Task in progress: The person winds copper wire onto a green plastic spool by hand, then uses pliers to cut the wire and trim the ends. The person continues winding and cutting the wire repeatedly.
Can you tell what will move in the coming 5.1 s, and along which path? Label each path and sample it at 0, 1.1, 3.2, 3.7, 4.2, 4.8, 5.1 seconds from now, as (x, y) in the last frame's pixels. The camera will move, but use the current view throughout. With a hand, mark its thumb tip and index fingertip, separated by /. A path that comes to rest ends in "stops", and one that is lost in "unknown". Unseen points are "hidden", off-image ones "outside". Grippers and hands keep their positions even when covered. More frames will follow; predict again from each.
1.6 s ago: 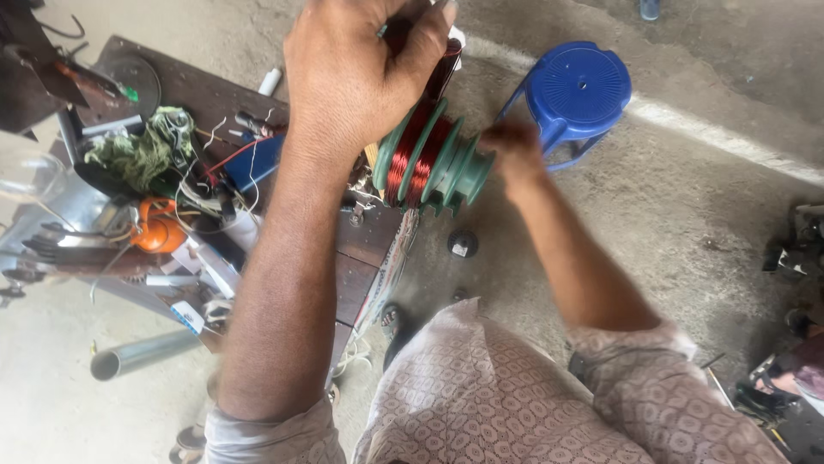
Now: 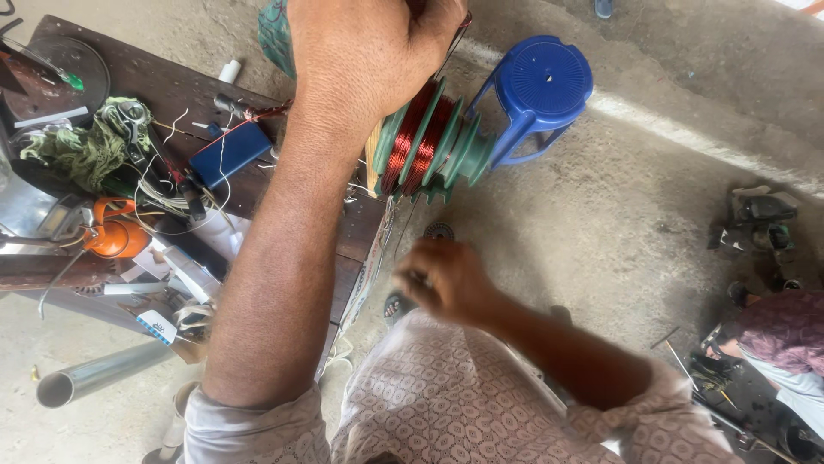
copper wire: (424, 155) (421, 150) (422, 156) (433, 156) (440, 150) (442, 159) (447, 154)
right hand: (400, 265)/(409, 267) (479, 88)/(487, 91) (460, 147)/(482, 140) (393, 266)/(403, 266) (465, 133)/(470, 129) (497, 61)/(516, 65) (407, 252)/(411, 255)

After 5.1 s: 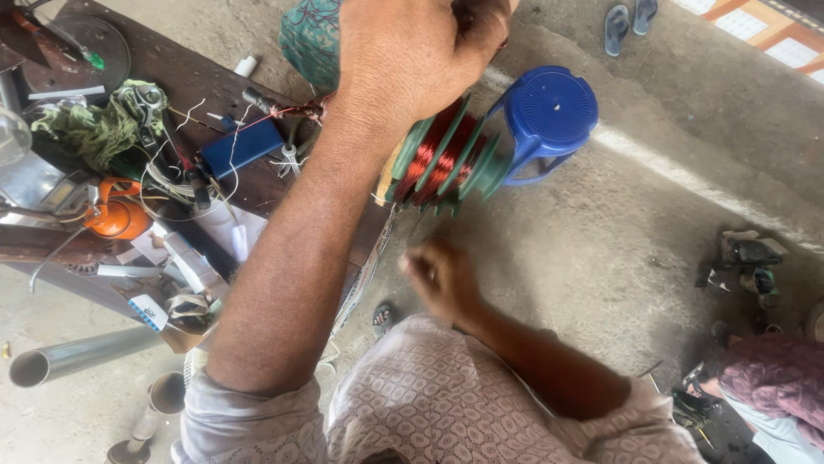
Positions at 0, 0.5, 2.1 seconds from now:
left hand: (500, 5)/(473, 6) (495, 11)/(462, 23) (490, 14)/(461, 22)
right hand: (408, 257)/(410, 262) (521, 130)/(502, 134) (450, 199)/(467, 201)

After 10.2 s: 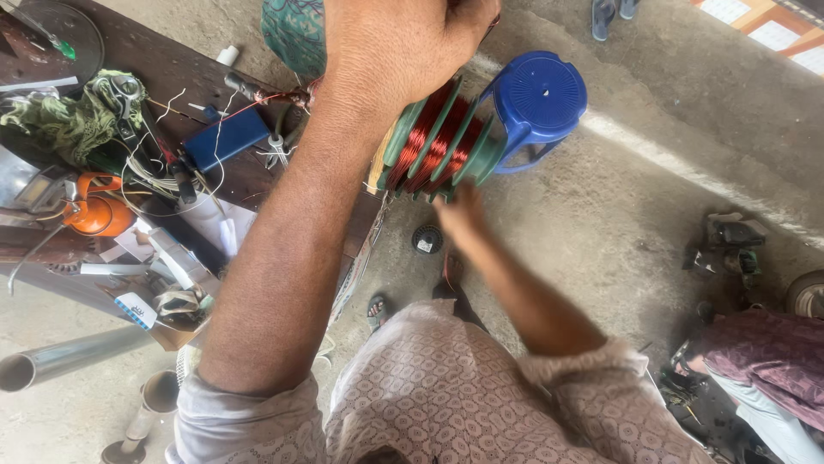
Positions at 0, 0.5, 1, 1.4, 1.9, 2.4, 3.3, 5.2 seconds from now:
copper wire: (456, 155) (454, 156) (455, 159) (431, 163) (446, 157) (457, 156) (452, 161) (431, 154)
right hand: (436, 174)/(431, 183) (507, 58)/(531, 66) (412, 276)/(425, 275) (445, 173)/(442, 159) (496, 93)/(518, 96) (404, 274)/(414, 275) (477, 138)/(503, 134) (406, 209)/(411, 215)

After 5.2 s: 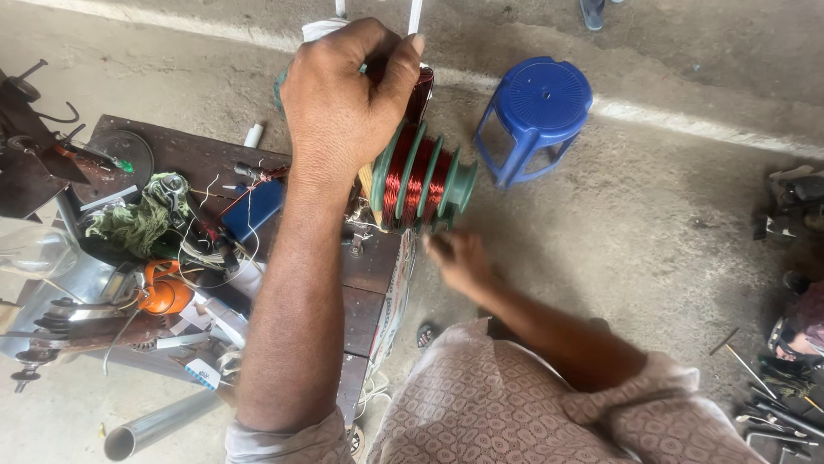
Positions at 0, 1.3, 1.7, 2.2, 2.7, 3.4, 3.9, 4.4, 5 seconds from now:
right hand: (424, 240)/(432, 244) (452, 172)/(457, 174) (446, 225)/(441, 233) (413, 285)/(420, 291) (461, 170)/(453, 161) (465, 147)/(470, 152) (457, 195)/(461, 199) (418, 272)/(423, 279) (455, 125)/(471, 131)

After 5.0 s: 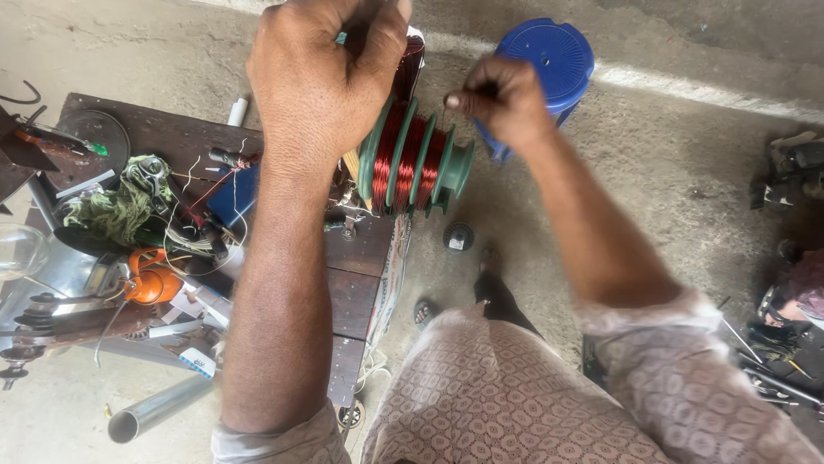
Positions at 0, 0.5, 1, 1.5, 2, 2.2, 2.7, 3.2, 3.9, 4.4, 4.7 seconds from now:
left hand: (393, 8)/(388, 15) outside/(386, 8) (398, 6)/(396, 3) (388, 8)/(373, 22) outside (392, 3)/(385, 13) (395, 9)/(387, 5) (391, 4)/(389, 4) (392, 9)/(388, 10) (393, 4)/(388, 12) (384, 4)/(382, 7)
right hand: (447, 92)/(465, 98) (406, 286)/(415, 285) (443, 187)/(438, 186) (459, 71)/(485, 71) (412, 299)/(423, 296) (459, 127)/(471, 130) (408, 295)/(418, 296) (449, 168)/(447, 163) (453, 144)/(455, 141) (465, 128)/(469, 135) (438, 186)/(436, 193)

